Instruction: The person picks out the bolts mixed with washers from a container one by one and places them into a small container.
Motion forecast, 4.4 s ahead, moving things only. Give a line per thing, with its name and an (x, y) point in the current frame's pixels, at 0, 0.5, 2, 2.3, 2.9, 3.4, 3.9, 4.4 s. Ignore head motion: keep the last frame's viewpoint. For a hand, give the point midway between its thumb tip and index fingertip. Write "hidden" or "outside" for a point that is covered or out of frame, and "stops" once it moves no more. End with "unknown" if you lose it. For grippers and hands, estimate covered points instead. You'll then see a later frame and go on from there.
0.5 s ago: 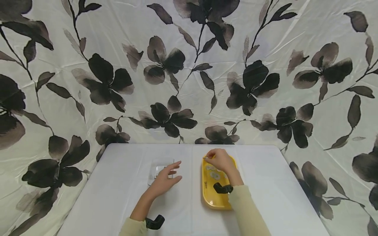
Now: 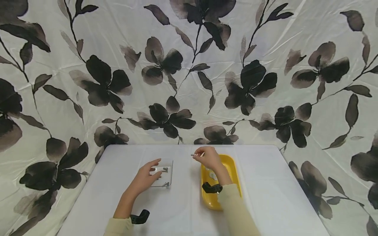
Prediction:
small metal bolt: (194, 155) (183, 157) (166, 166) (164, 166) (163, 169) (157, 172) stops
left hand: (157, 165) (147, 166) (146, 172) (147, 171) (147, 171) (147, 171) (146, 171) (149, 167)
right hand: (189, 155) (178, 157) (161, 166) (159, 166) (158, 168) (161, 167) (167, 165) (177, 161)

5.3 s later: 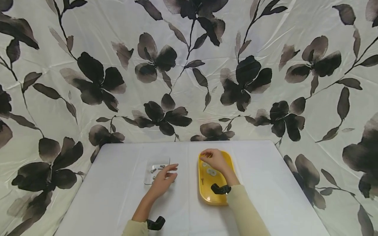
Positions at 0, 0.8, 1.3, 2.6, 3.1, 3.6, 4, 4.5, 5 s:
small metal bolt: (202, 181) (202, 181) (203, 179) (204, 174) (204, 174) (203, 166) (200, 160) (186, 158) (176, 157)
left hand: (173, 169) (191, 178) (196, 182) (195, 180) (195, 181) (183, 175) (170, 170) (149, 165) (138, 166)
right hand: (195, 156) (198, 171) (196, 176) (201, 174) (200, 173) (200, 166) (197, 161) (183, 158) (173, 157)

